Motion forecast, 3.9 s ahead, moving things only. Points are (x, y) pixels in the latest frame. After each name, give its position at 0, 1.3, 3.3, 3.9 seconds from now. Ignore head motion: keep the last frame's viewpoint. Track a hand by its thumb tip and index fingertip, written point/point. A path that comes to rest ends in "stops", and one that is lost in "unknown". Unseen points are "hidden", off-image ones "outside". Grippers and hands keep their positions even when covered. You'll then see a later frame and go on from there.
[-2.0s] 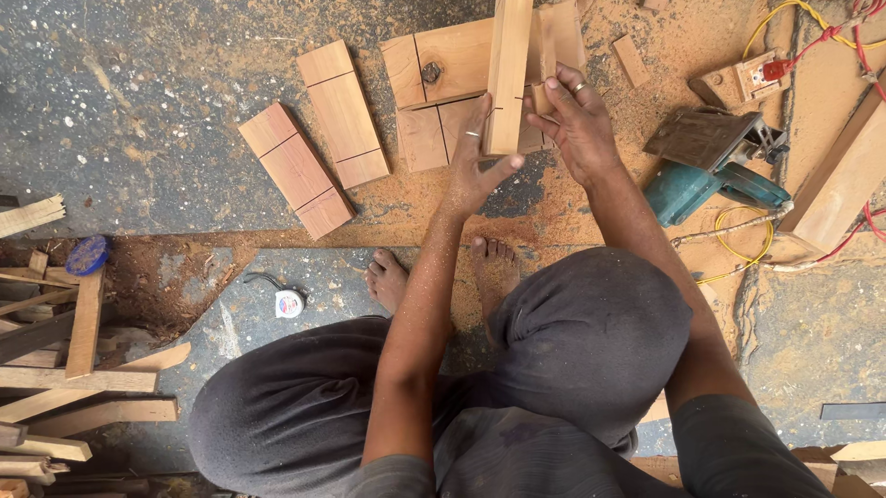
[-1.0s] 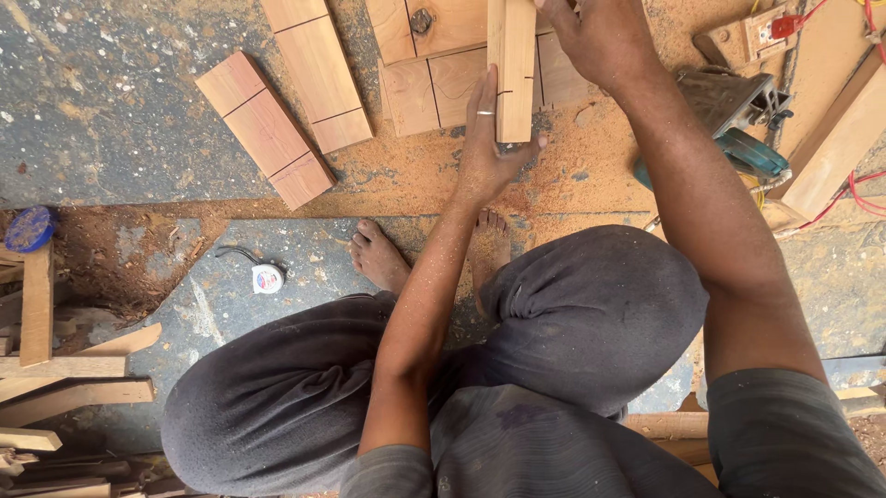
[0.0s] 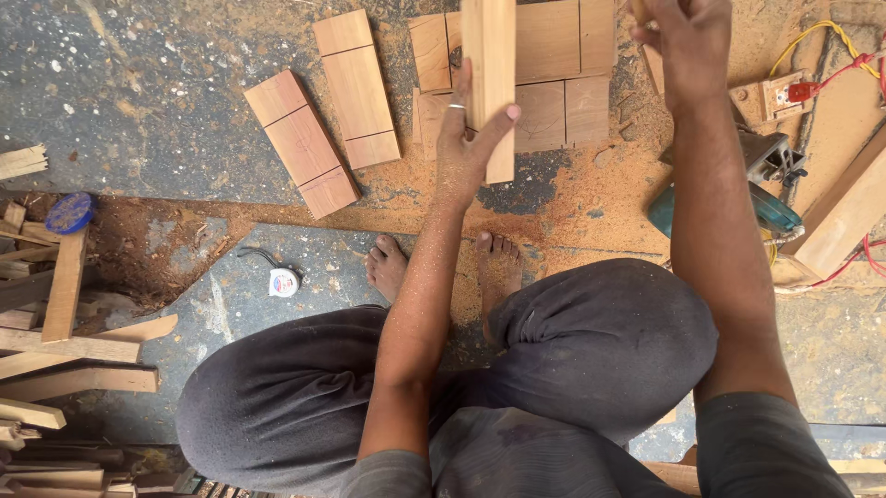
wooden-handled chisel: (641, 14) (536, 208) hidden (538, 100)
yellowish scored wooden block: (490, 80) (328, 71) stops
scored wooden block with knot: (533, 41) (544, 72) (567, 72) (557, 57)
left hand: (511, 103)/(453, 59) (499, 2)/outside (564, 121)/(537, 50) (567, 113)/(525, 54)
right hand: (647, 14)/outside (550, 219)/(546, 204) unknown

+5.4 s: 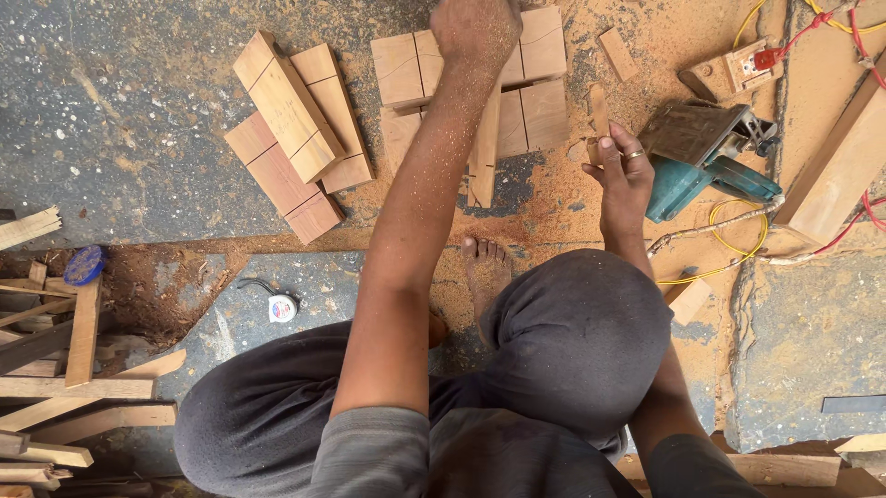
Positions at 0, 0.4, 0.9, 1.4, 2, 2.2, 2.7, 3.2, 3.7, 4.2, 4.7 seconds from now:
wooden-handled chisel: (599, 118) (510, 75) (467, 81) (496, 40) outside (543, 88) (471, 127) (457, 46) (519, 107) (525, 123) (560, 114)
scored wooden block with knot: (485, 131) (490, 97) (484, 88) (485, 77) (491, 73) (486, 78) (477, 75) (470, 81) (280, 129) (250, 138) (250, 138)
thick scored wooden block: (505, 123) (505, 123) (505, 123) (505, 123) (505, 123) (505, 123) (505, 123) (505, 123) (505, 123) (462, 128) (481, 124)
left hand: outside (506, 108)/(465, 53) (505, 108)/(463, 53) (500, 120)/(464, 57) (512, 118)/(470, 67) (484, 62)/(449, 44) (508, 121)/(461, 79) (492, 137)/(450, 90) (300, 181)/(315, 174) (393, 141)/(370, 146) (413, 161)/(388, 124)
right hand: (607, 143)/(607, 127) (535, 87)/(536, 70) (496, 84)/(489, 66) (507, 24)/(512, 15) (554, 13)/outside (558, 112)/(560, 93) (498, 134)/(493, 114) (490, 49)/(500, 42) (533, 129)/(533, 112) (538, 135)/(540, 128) (571, 129)/(564, 119)

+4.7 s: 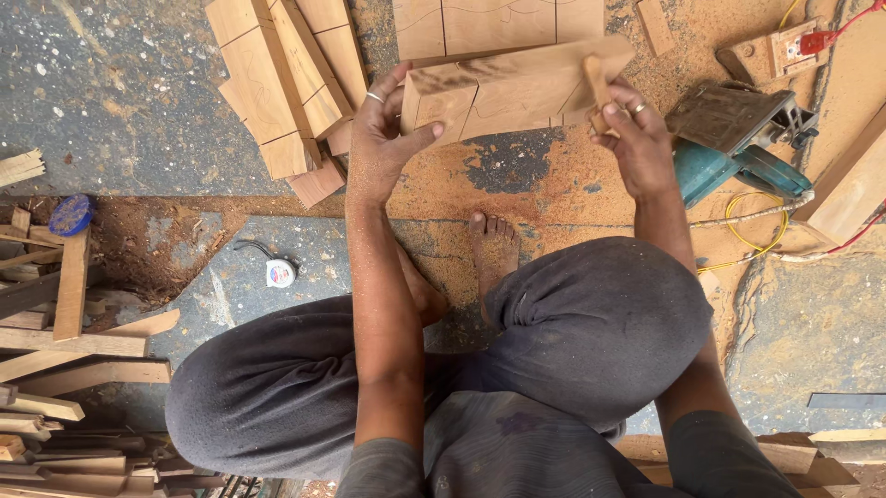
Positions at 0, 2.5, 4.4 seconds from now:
wooden-handled chisel: (598, 86) (486, 51) (628, 159)
thick scored wooden block: (515, 91) (485, 85) outside
left hand: (437, 128)/(412, 84) (539, 158)/(478, 104) outside
right hand: (609, 103)/(602, 92) (518, 58)/(520, 43) (637, 166)/(632, 166)

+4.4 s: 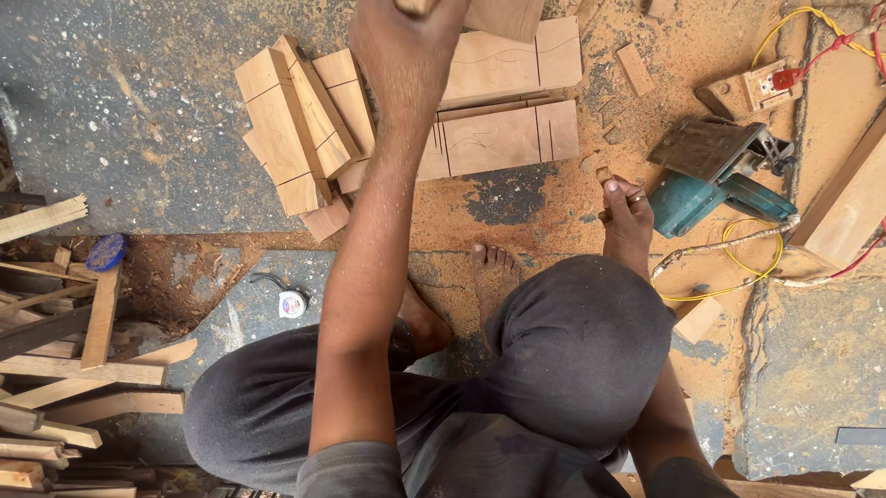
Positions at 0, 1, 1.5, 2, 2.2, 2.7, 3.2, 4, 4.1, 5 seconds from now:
wooden-handled chisel: (605, 180) (488, 139) (491, 123) (486, 70) (484, 48) (475, 44) (511, 97) (560, 168) (558, 174) (548, 182)
thick scored wooden block: (478, 14) (489, 80) (491, 82) (483, 97) (488, 104) (482, 79) (474, 81) (287, 105) stops
scored wooden block with pencil curves: (498, 62) (498, 62) (498, 62) (498, 62) (498, 62) (498, 62) (498, 62) (498, 62) (479, 56) (450, 75)
left hand: (456, 14)/outside (520, 131)/(478, 92) (525, 140)/(478, 97) (516, 169)/(470, 112) (530, 165)/(475, 114) (507, 127)/(470, 79) (493, 134)/(457, 77) (358, 91)/(320, 77) (391, 70)/(353, 50) (448, 94)/(412, 90)
right hand: (613, 186)/(611, 186) (475, 139)/(504, 123) (481, 125)/(506, 111) (483, 34)/(500, 32) (472, 60)/(496, 46) (459, 61)/(491, 38) unknown

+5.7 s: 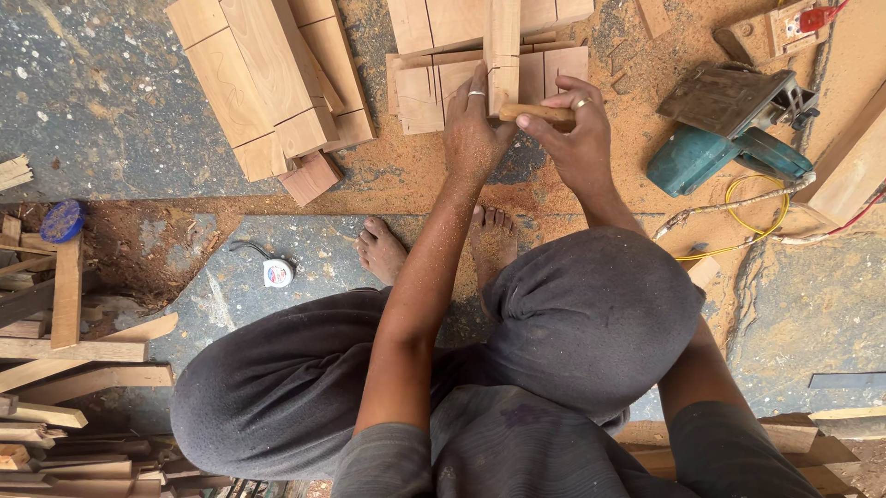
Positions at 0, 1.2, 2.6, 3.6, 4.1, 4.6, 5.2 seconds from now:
wooden-handled chisel: (534, 113) (508, 22) (576, 91) (564, 101) (538, 101) (521, 92) (537, 96)
scored wooden block with pencil curves: (503, 48) (452, 60) (175, 94) stops
wooden block with multiple saw cuts: (450, 94) (450, 94) (507, 94) (356, 70) (272, 47) stops
pale scored wooden block: (460, 21) (460, 21) (460, 21) (460, 21) (460, 21) (490, 2) (502, 47)
left hand: (517, 115)/(474, 65) (465, 101)/(460, 95) (450, 131)/(426, 119) (320, 114)/(318, 97) (392, 91)/(375, 86) (435, 68)/outside (522, 108)/(491, 80)
right hand: (524, 120)/(546, 108) (516, 33)/(521, 34) (589, 98)/(588, 98) (572, 109)/(574, 112) (549, 102)/(553, 108) (530, 94)/(532, 106) (549, 96)/(540, 103)

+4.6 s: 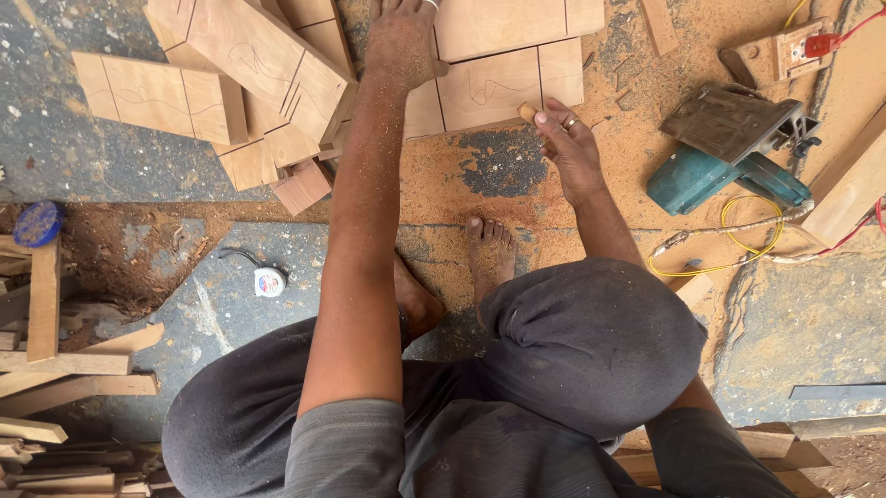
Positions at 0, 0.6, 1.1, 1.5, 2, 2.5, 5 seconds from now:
wooden-handled chisel: (530, 115) (547, 121) (513, 143) (492, 133) (502, 130) hidden (619, 146)
pale scored wooden block: (505, 24) (517, 74) (510, 85) (504, 88) (513, 93) (510, 110) hidden
left hand: (442, 83)/(432, 1) (531, 134)/(501, 102) (528, 145)/(486, 99) (523, 133)/(483, 95) (523, 133)/(486, 95) (523, 140)/(486, 93) unknown
right hand: (540, 119)/(540, 129) (560, 123)/(549, 127) (501, 151)/(526, 138) (478, 143)/(514, 126) (492, 136)/(519, 123) (504, 91)/(526, 82) (626, 152)/(619, 152)

